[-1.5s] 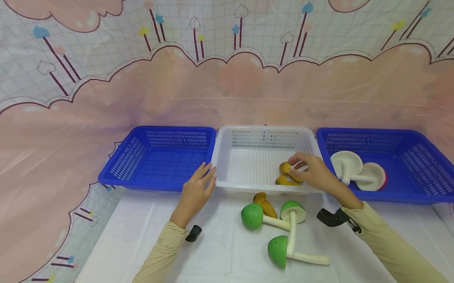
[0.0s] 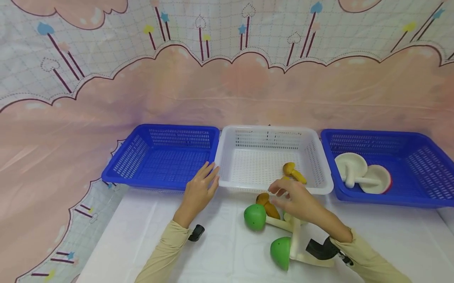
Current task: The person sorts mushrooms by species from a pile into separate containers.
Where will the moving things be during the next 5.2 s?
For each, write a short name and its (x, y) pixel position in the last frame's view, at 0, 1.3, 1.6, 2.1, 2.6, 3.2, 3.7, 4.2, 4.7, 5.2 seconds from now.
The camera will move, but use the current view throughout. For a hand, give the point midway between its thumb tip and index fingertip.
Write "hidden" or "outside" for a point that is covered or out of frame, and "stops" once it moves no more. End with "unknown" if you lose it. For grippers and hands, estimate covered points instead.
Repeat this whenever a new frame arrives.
small yellow-brown mushroom: (267, 205) (264, 205) (264, 205) (266, 207) (270, 202) (272, 187) (271, 176) (268, 170) (264, 169) (263, 172)
right hand: (266, 197) (258, 205) (259, 206) (260, 207) (261, 202) (263, 187) (263, 175) (262, 169) (258, 168) (257, 172)

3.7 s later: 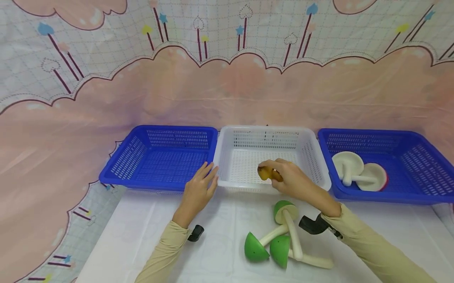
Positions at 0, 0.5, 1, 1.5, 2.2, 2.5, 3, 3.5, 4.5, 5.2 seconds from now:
small yellow-brown mushroom: (270, 174) (266, 168) (262, 168) (261, 171) (261, 176) stops
left hand: (213, 172) (213, 172) (213, 172) (213, 172) (213, 172) (214, 172) (213, 172) (214, 172) (234, 221) (257, 243)
right hand: (262, 173) (260, 167) (256, 167) (255, 171) (254, 176) (256, 174) (259, 169) (269, 168) (311, 180) (313, 179)

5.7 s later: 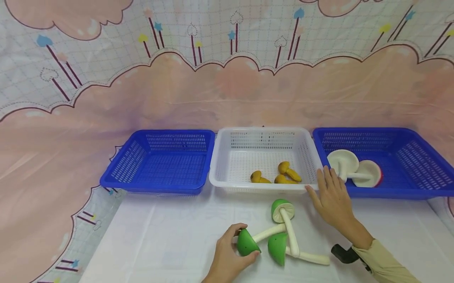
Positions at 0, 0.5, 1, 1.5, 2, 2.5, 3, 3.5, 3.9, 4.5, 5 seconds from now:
green-capped mushroom with long white stem: (255, 239) (236, 230) (223, 220) (215, 208) (208, 192) (199, 176) (189, 167) (188, 163) (189, 163) (193, 166) (192, 172)
left hand: (249, 237) (230, 230) (218, 220) (209, 207) (200, 194) (191, 178) (183, 167) (181, 163) (183, 165) stops

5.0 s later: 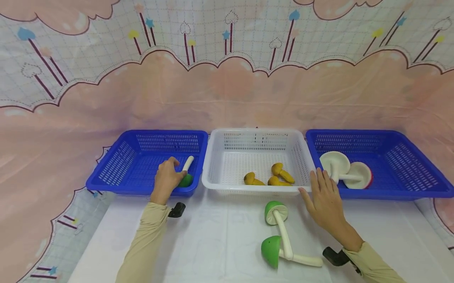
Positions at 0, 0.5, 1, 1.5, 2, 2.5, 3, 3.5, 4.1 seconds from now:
green-capped mushroom with long white stem: (279, 253) (279, 253) (279, 253) (279, 253) (279, 253) (279, 253) (280, 253) (269, 248) (241, 214)
left hand: (178, 168) (191, 168) (207, 182) (228, 204) (252, 227) (273, 248) (277, 252) (265, 245) (236, 213)

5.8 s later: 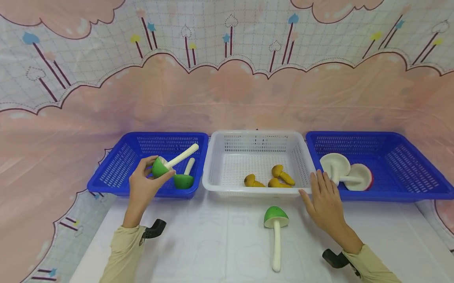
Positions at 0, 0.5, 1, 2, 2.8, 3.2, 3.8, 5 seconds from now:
green-capped mushroom with long white stem: (168, 164) (162, 163) (163, 165) (163, 174) (160, 178) stops
left hand: (161, 164) (157, 162) (156, 165) (162, 168) (204, 191) (227, 210) (246, 229) (275, 245)

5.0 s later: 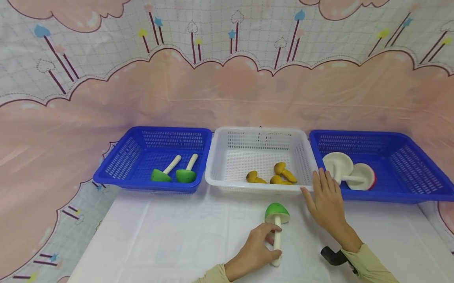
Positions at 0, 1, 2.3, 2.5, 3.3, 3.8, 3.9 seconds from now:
green-capped mushroom with long white stem: (277, 223) (259, 212) (202, 166) (197, 163) (169, 153) (156, 148) (156, 148)
left hand: (276, 241) (250, 229) (195, 181) (190, 176) (163, 164) (149, 158) (149, 157)

